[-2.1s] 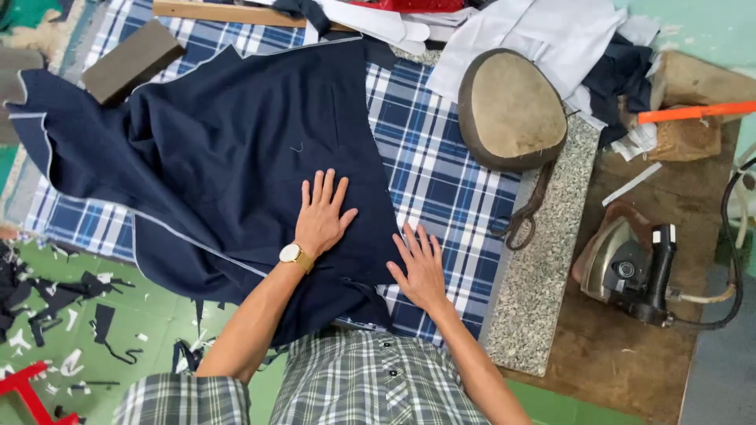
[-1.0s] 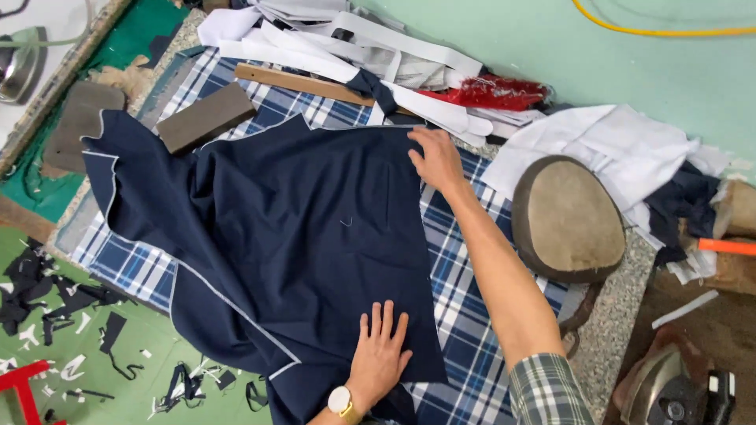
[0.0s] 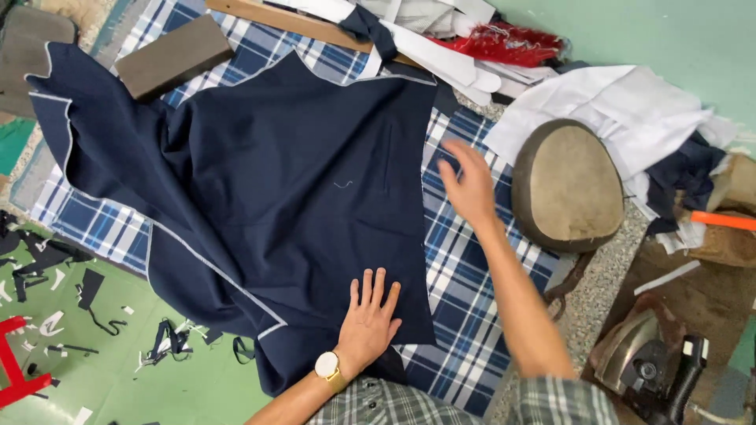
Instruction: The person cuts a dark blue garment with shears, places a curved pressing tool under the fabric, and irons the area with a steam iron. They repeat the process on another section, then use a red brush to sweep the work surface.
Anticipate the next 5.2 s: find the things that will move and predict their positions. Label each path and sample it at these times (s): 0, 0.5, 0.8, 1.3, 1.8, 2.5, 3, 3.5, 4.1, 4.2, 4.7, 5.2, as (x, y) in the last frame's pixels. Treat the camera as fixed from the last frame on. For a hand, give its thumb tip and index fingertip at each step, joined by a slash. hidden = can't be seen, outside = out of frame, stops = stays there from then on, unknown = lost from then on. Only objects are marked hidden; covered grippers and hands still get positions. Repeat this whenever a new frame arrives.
dark blue garment: (266, 207) (265, 213) (265, 214) stops
large dark shears: (572, 280) (572, 280) (568, 273) (587, 305) (455, 342) (438, 339) (455, 354) (453, 355) (440, 336) (439, 333) (431, 312) (428, 301)
left hand: (401, 319)/(398, 283) (415, 356)/(409, 340) (410, 344)/(408, 330) (411, 338)/(409, 335) (412, 346)/(411, 352) (413, 347)/(412, 342) (407, 340)/(408, 344) (415, 338)/(413, 338) (413, 349)/(411, 355) (414, 348)/(411, 354) (417, 350)/(414, 345) (416, 349)/(413, 345)
right hand: (441, 160)/(442, 144) (552, 311)/(557, 302) (542, 296)/(562, 289) (569, 351)/(596, 337) (468, 382)/(448, 359) (449, 377)/(434, 357) (460, 401)/(454, 374) (460, 405)/(453, 372) (448, 377)/(436, 354) (446, 374)/(431, 354) (431, 351)/(431, 336) (426, 337)/(428, 322)

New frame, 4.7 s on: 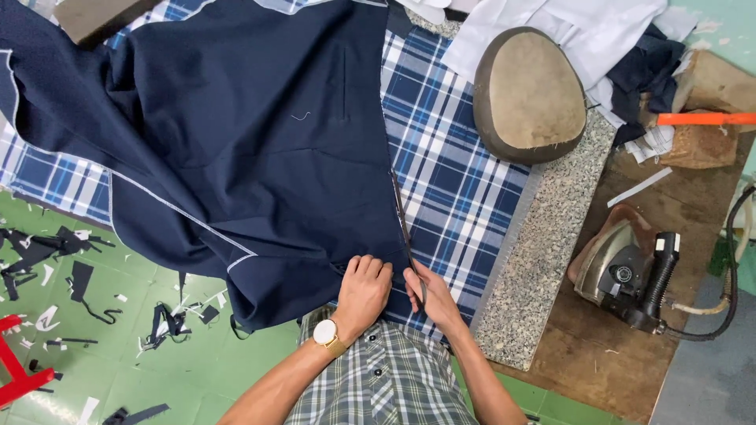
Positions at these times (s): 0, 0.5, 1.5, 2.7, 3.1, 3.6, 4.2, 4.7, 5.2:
dark blue garment: (224, 153) (225, 151) (227, 148) (227, 143) (227, 143) (226, 141) (223, 144) (221, 137) (215, 131)
large dark shears: (406, 242) (402, 231) (399, 214) (396, 189) (396, 181) (391, 172) (387, 153) (382, 141) (380, 129)
left hand: (392, 273)/(389, 269) (391, 273)/(388, 268) (388, 280)/(386, 269) (381, 271)/(383, 267) (379, 270)/(381, 270) (378, 272)/(380, 267) (374, 273)/(376, 269) (355, 271)/(356, 268) (346, 264)/(343, 266)
right hand: (404, 269)/(407, 262) (397, 254)/(402, 248) (386, 234)/(397, 227) (384, 208)/(382, 207) (386, 198)/(397, 221) (379, 185)/(375, 195) (374, 166)/(383, 190) (366, 149)/(363, 175) (361, 132)/(355, 155)

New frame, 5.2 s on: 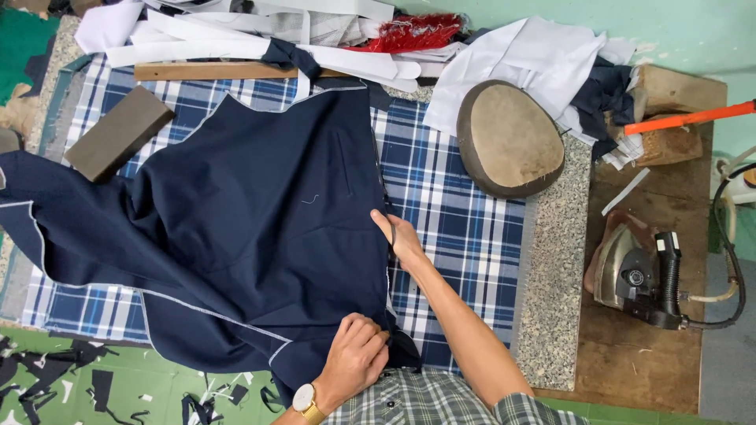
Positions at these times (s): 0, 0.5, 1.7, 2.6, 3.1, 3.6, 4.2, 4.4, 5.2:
dark blue garment: (244, 244) (242, 245) (247, 260) (151, 238) (76, 280) (214, 236) (190, 232) (191, 233) (208, 243)
large dark shears: (385, 198) (377, 193) (490, 246) stops
left hand: (388, 339)/(385, 341) (384, 339)/(384, 339) (398, 317)/(401, 310) outside (1, 53)/outside (274, 132)/(249, 137) (289, 161)/(283, 146) (306, 195)/(307, 176) (429, 330)/(424, 342)
right hand: (371, 210)/(368, 228) (365, 206)/(363, 216) (483, 291)/(495, 269) (323, 346)/(325, 341) (316, 407)/(296, 372) (376, 328)/(375, 334) (389, 317)/(383, 335) (388, 317)/(383, 333) (430, 322)/(418, 321)

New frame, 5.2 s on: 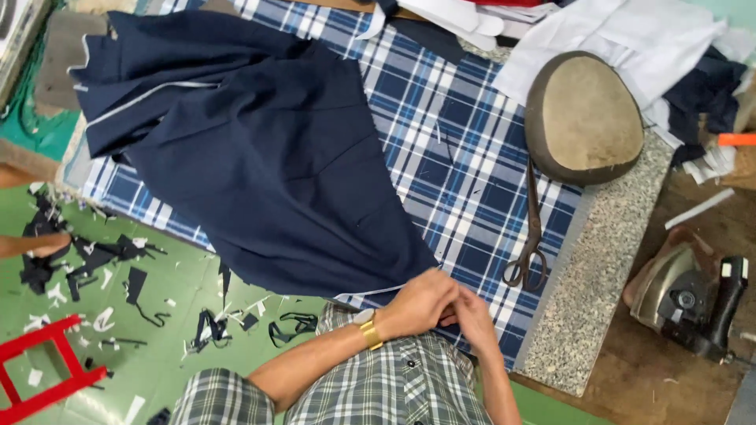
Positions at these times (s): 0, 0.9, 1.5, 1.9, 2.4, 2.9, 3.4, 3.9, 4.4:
dark blue garment: (260, 153) (268, 159) (257, 157) (271, 155) (258, 158) (248, 147) (251, 152) (248, 154) (243, 155)
rounded tan pressing ham: (584, 118) (584, 118) (584, 118) (584, 118) (591, 110) (515, 185) (396, 194) stops
left hand: (454, 290)/(445, 302) (361, 331)/(353, 331) (390, 248)/(378, 225) (422, 284)/(410, 263) (412, 270)/(409, 267) (328, 218)/(338, 211) (422, 293)/(423, 269) (353, 224)/(335, 196) (362, 242)/(335, 205)
right hand: (452, 289)/(440, 286) (510, 274)/(512, 265) (519, 282)/(521, 276) (585, 206)/(580, 203) (611, 139)/(591, 161) (584, 180)/(568, 181) (420, 185)/(420, 178) (394, 221)/(385, 201) (373, 223)/(374, 192)

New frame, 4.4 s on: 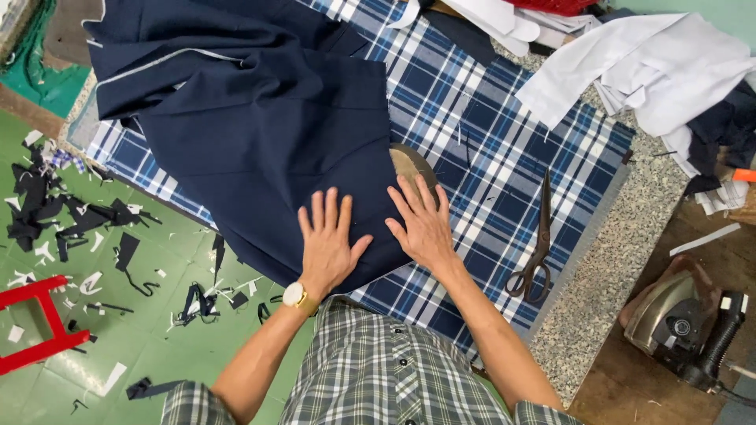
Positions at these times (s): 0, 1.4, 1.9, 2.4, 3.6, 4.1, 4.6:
left hand: (371, 237)/(347, 197) (371, 222)/(356, 193) (399, 224)/(388, 182) (397, 225)/(386, 182) (388, 267)/(376, 235) (397, 239)/(379, 202) (398, 239)/(379, 200)
right hand: (386, 219)/(389, 188) (382, 245)/(384, 214) (431, 225)/(438, 191) (514, 110)/(539, 77) (709, 307)/(747, 306) (718, 303)/(751, 297) (586, 178)/(587, 165)

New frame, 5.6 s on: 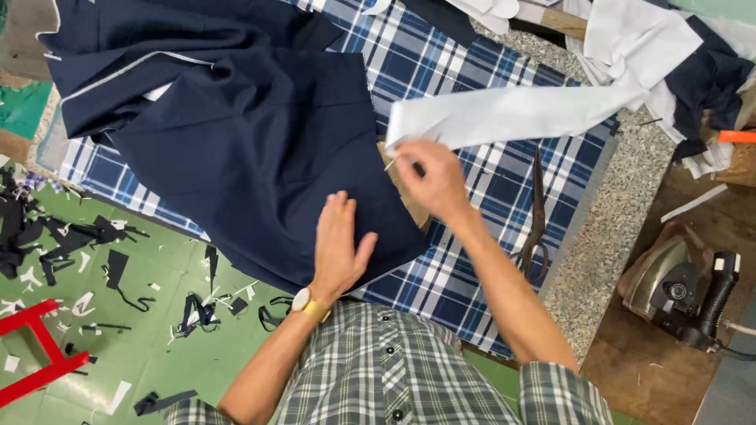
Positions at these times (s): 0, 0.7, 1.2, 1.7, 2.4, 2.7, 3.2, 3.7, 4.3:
white cloth strip: (514, 113) (468, 158) (362, 115) (390, 183) (395, 187) (398, 186) (395, 194) (386, 194) (383, 177)
steam iron: (682, 292) (682, 292) (682, 292) (682, 292) (679, 288) (680, 296) (684, 308) (501, 205) (380, 214)
left hand: (374, 234)/(353, 201) (362, 215)/(362, 213) (225, 192)/(228, 185) (290, 269)/(286, 283) (384, 243)/(366, 211) (366, 249)/(344, 217) (333, 275)/(295, 250) (355, 263)/(314, 239) (295, 284)/(280, 273)
right hand: (395, 157)/(394, 153) (460, 197)/(467, 190) (515, 65)/(505, 38) (485, 134)/(480, 124) (693, 273)/(743, 269) (699, 278)/(725, 275) (701, 283)/(709, 303) (462, 227)/(497, 207) (348, 268)/(359, 244)

